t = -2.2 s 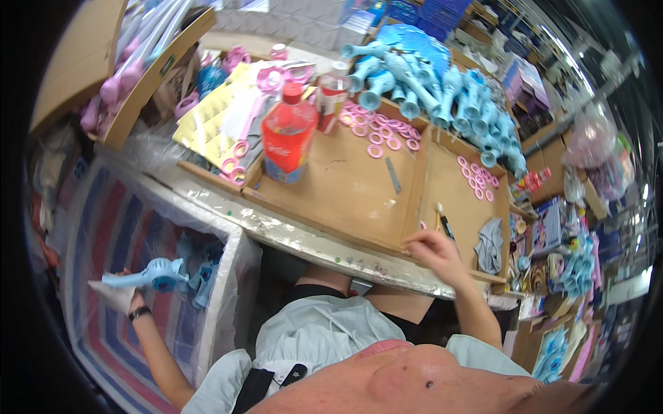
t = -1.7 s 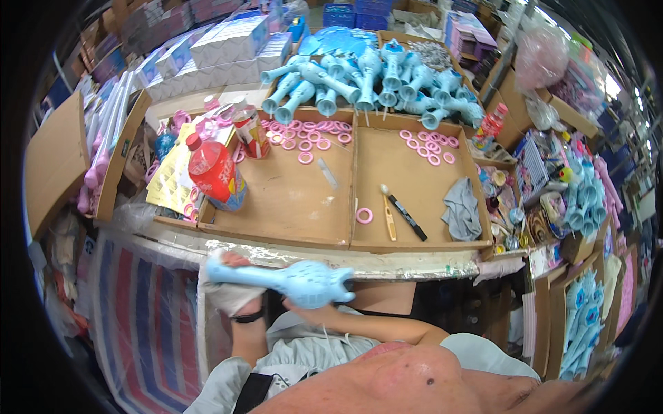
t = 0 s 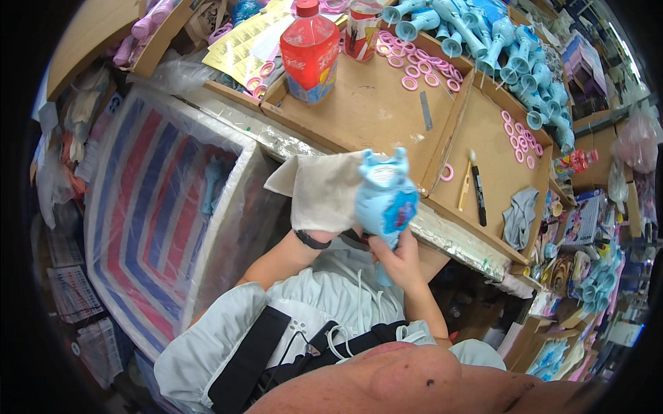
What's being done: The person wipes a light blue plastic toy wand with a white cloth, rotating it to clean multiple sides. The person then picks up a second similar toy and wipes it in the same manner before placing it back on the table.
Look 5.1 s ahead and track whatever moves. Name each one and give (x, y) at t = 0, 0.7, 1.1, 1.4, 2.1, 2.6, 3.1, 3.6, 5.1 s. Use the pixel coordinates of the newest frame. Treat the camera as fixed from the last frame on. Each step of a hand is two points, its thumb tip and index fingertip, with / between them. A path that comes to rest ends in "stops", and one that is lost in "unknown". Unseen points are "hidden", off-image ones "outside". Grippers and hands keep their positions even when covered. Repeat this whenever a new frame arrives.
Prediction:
light blue toy wand: (384, 212) (371, 224) (375, 237) (366, 207) (373, 222) (377, 228) (375, 228) (361, 206) (368, 196)
white cloth: (321, 190) (339, 222) (331, 237) (342, 243) (365, 226) (371, 233) (362, 238) (313, 226) (316, 187)
left hand: (376, 183)/(374, 163) (340, 179)/(378, 177) (352, 217)/(385, 198) (375, 237)/(383, 190) (381, 242)/(378, 196) (381, 245)/(382, 206) (379, 254)/(385, 203) (331, 161)/(363, 151) (340, 160)/(360, 139)
right hand: (369, 239)/(380, 216) (358, 251)/(376, 230) (383, 264)/(362, 264) (357, 241)/(363, 212) (401, 233)/(405, 222) (406, 236)/(411, 230) (465, 294)/(469, 301) (367, 279)/(376, 242) (359, 250)/(372, 240)

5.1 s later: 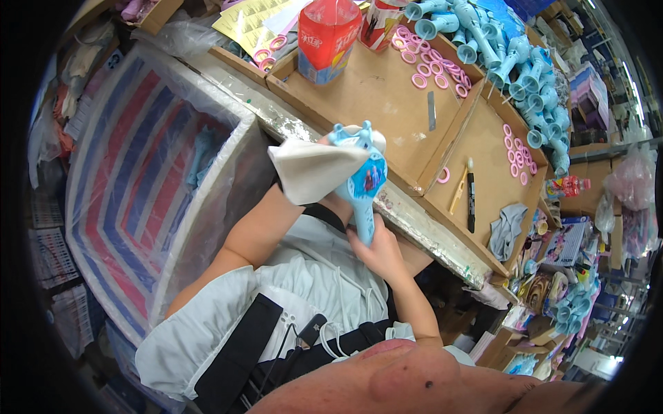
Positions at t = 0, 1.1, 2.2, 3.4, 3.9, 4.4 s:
light blue toy wand: (363, 186) (362, 181) (360, 215) (360, 215) (375, 227) (370, 223)
white cloth: (313, 171) (324, 200) (307, 160) (305, 165) (319, 211) (320, 193)
left hand: (342, 146)/(364, 129) (347, 170)/(381, 182) (357, 154)/(348, 174) (330, 123)/(344, 146) (377, 218)/(388, 189) (368, 180)/(369, 183)
right hand: (346, 240)/(360, 231) (335, 242)/(348, 215) (360, 271)/(378, 263) (363, 266)/(381, 254) (372, 244)/(383, 230) (374, 248)/(385, 233)

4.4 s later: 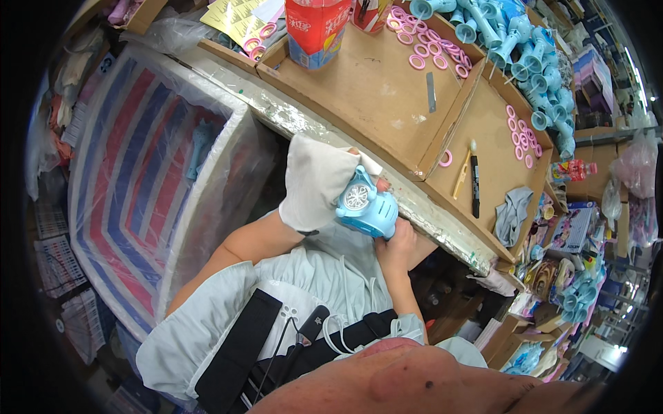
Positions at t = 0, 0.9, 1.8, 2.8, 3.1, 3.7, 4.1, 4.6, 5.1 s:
light blue toy wand: (371, 210) (361, 222) (370, 229) (370, 201) (398, 190) (394, 166) (349, 147) (388, 160) (439, 181)
white cloth: (316, 181) (324, 172) (322, 185) (317, 189) (335, 198) (325, 191) (326, 183) (354, 200) (364, 226)
left hand: (365, 166)/(367, 168) (365, 172)/(361, 176) (373, 195)/(373, 187) (341, 136)/(382, 145) (349, 147)/(387, 150) (370, 160)/(378, 135) (378, 171)/(376, 175) (396, 206)/(386, 199) (387, 249)/(384, 247)
right hand: (377, 235)/(388, 219) (354, 252)/(362, 241) (366, 254)/(372, 238) (362, 260)/(361, 255) (416, 235)/(388, 247) (385, 215)/(369, 207) (365, 227)/(380, 205) (414, 228)/(419, 203) (479, 193)/(465, 153)

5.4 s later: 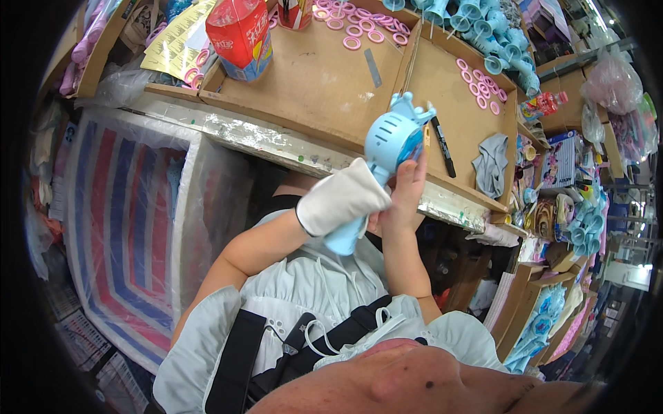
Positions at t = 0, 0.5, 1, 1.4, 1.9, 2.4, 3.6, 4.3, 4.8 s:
light blue toy wand: (383, 166) (412, 158) (395, 162) (395, 164) (391, 166) (391, 166) (378, 162) (368, 155) (364, 162)
white cloth: (343, 199) (331, 223) (335, 209) (331, 210) (324, 213) (323, 210) (319, 207) (316, 202) (313, 204)
left hand: (384, 204)/(380, 204) (358, 215)/(385, 232) (380, 216)/(373, 223) (382, 210)/(379, 216) (378, 199)/(371, 218) (379, 197)/(377, 217) (355, 178)/(371, 211) (355, 172)/(359, 208) (358, 195)/(351, 213)
right hand: (415, 163)/(418, 132) (460, 159)/(418, 122) (435, 159)/(428, 129) (429, 157)/(423, 133) (431, 163)/(419, 135) (434, 164)/(401, 139) (374, 195)/(366, 181) (458, 207)/(448, 216) (430, 234)/(433, 235)

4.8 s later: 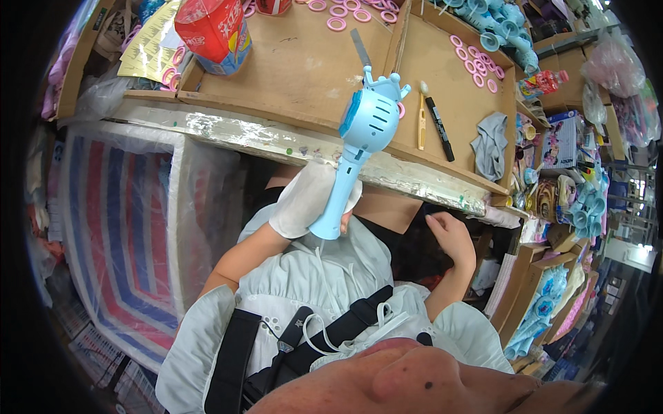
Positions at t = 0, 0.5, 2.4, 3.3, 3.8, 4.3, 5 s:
light blue toy wand: (356, 151) (371, 168) (290, 173) (306, 161) (306, 156) (305, 159) (305, 164)
white cloth: (305, 200) (304, 206) (253, 196) (262, 178) (264, 163) (263, 170) (262, 175)
thin metal blade: (360, 48) (360, 48) hidden (353, 109) (350, 116) (348, 114) (346, 113)
left hand: (352, 186)/(345, 206) (341, 195)/(348, 187) (259, 143)/(313, 152) (291, 133)/(321, 153) (296, 126)/(324, 156) (294, 130)/(322, 156) (282, 135)/(326, 169)
right hand: (429, 219)/(432, 219) (362, 180)/(357, 160) (368, 43)/(370, 41) (358, 105)/(344, 94) (360, 113)/(357, 102) (359, 106)/(354, 99) (360, 105)/(353, 98)

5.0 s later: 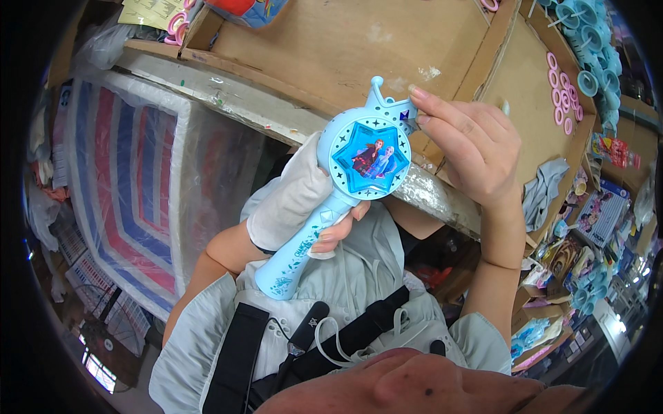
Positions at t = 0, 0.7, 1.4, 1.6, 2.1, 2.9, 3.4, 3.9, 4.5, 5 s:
left hand: (323, 158)/(369, 192) (321, 160)/(369, 197) (327, 165)/(368, 183) (324, 164)/(371, 177) (323, 163)/(369, 182) (323, 165)/(366, 183) (328, 176)/(362, 167) (328, 170)/(361, 187) (333, 168)/(363, 183) (326, 172)/(361, 184)

